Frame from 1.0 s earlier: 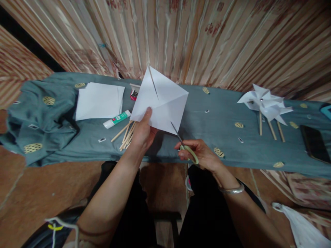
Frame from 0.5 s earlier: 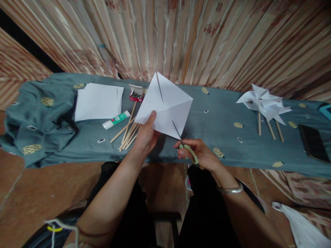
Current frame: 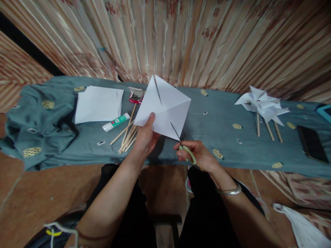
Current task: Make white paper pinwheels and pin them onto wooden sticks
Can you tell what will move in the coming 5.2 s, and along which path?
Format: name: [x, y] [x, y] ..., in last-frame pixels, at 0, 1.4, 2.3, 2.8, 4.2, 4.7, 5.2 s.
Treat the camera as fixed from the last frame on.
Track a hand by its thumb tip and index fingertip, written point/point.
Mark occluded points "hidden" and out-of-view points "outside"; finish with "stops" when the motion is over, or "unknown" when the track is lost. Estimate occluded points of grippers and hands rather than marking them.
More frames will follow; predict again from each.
white paper square with diagonal cuts: [163, 110] [169, 114] [168, 115] [165, 121] [156, 110] [158, 109] [160, 109]
green-handled scissors: [182, 144] [182, 143] [181, 145] [220, 128] [188, 138] [180, 147] [180, 147]
left hand: [154, 113]/[154, 108] [160, 116]/[158, 111] [158, 116]/[157, 110] [155, 120]/[154, 113] [144, 111]/[146, 104] [146, 109]/[147, 103] [147, 110]/[148, 104]
right hand: [174, 154]/[175, 152] [173, 153]/[174, 150] [172, 155]/[174, 153] [205, 135]/[205, 130] [181, 140]/[178, 143] [175, 154]/[174, 158] [173, 153]/[174, 157]

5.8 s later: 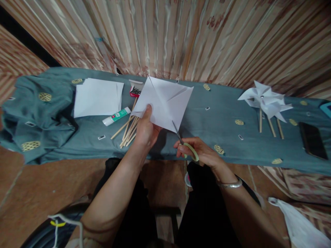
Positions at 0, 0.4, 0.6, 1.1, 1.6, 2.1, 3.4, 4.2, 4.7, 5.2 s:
white paper square with diagonal cuts: [163, 104] [163, 103] [162, 103] [162, 103] [161, 103] [161, 103] [171, 109] stops
left hand: [150, 103]/[149, 98] [150, 105]/[150, 99] [150, 104]/[151, 99] [149, 105]/[149, 99] [148, 106]/[149, 99] [149, 105]/[150, 99] [158, 111]/[161, 107] stops

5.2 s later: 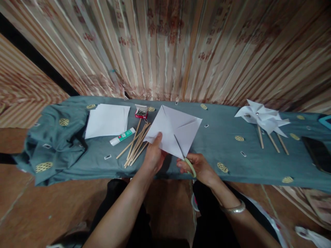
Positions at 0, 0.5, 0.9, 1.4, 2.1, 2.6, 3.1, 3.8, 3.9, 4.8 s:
white paper square with diagonal cuts: [173, 131] [172, 131] [170, 131] [168, 133] [182, 143] [177, 144] stops
green-handled scissors: [185, 158] [184, 158] [183, 160] [217, 142] stops
green and white glue stick: [124, 136] [124, 136] [124, 136] [124, 136] [124, 136] [124, 136] [125, 136] [177, 156] [183, 152] [196, 133]
white glue stick cap: [114, 141] [114, 141] [114, 141] [114, 141] [114, 141] [114, 141] [115, 142] [162, 163] [165, 163] [153, 143]
left hand: [162, 133]/[162, 128] [161, 133]/[160, 129] [158, 132]/[159, 126] [159, 133]/[159, 128] [179, 140]/[181, 138] [150, 135]/[149, 128] [119, 143]/[121, 136] [173, 166]/[176, 160] [174, 163]/[175, 158] [180, 153]/[182, 145]
right hand: [174, 166]/[178, 166] [173, 164]/[178, 167] [176, 168]/[179, 170] [215, 149]/[221, 139] [199, 144]/[197, 135] [184, 148]/[181, 140] [180, 146]/[179, 139] [172, 157]/[170, 156] [183, 149]/[181, 152] [191, 133]/[192, 133]

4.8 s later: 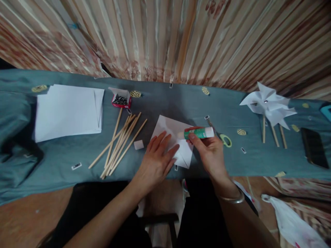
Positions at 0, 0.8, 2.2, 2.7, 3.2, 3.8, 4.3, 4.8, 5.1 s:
green and white glue stick: [196, 133] [183, 135] [179, 141] [180, 143] [182, 145] [185, 143] [185, 141] [183, 141] [182, 140]
right hand: [189, 134]/[190, 132] [175, 139]/[176, 131] [171, 144]/[171, 136] [171, 146]/[171, 137] [173, 147]/[173, 139] [175, 147]/[177, 138] [176, 144]/[177, 136] [174, 144]/[175, 135] [173, 143]/[174, 135]

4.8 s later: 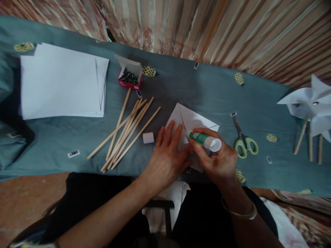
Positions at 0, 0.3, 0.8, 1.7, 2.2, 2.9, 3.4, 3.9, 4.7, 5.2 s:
green and white glue stick: [204, 141] [203, 139] [200, 140] [206, 141] [234, 130] [214, 156] [227, 158] [215, 157] [183, 160] [149, 143]
white glue stick cap: [148, 138] [148, 138] [148, 138] [148, 138] [148, 138] [154, 142] [183, 156] [187, 159] [160, 174] [126, 156]
left hand: [188, 159]/[192, 146] [188, 159]/[191, 147] [189, 159]/[190, 146] [188, 159]/[192, 146] [189, 159]/[195, 138] [159, 150]/[154, 129] [188, 165]/[185, 149] [187, 165]/[192, 151] [175, 180]/[169, 158] unknown
right hand: [192, 142]/[195, 132] [191, 141]/[193, 131] [188, 142]/[190, 132] [193, 143]/[196, 134] [242, 126]/[232, 129] [233, 164]/[213, 150] [245, 176]/[233, 159] [227, 179]/[222, 161] [191, 177]/[187, 161] [215, 157]/[213, 144]

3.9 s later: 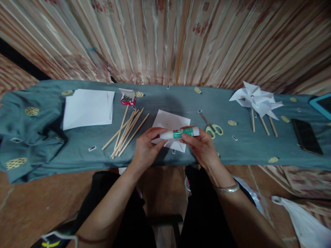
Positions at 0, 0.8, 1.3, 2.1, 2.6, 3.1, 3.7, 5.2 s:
green and white glue stick: [182, 133] [163, 138] [141, 132] [111, 125] stops
white glue stick cap: [164, 136] [147, 144] [127, 139] [101, 134] stops
left hand: [166, 141]/[167, 132] [156, 145]/[154, 137] unknown
right hand: [181, 135]/[183, 131] [163, 139]/[164, 137] [183, 134]/[183, 128] [186, 146]/[176, 138] [181, 144]/[177, 139] [176, 136]/[175, 136] [175, 135]/[174, 135] [175, 137]/[167, 132]

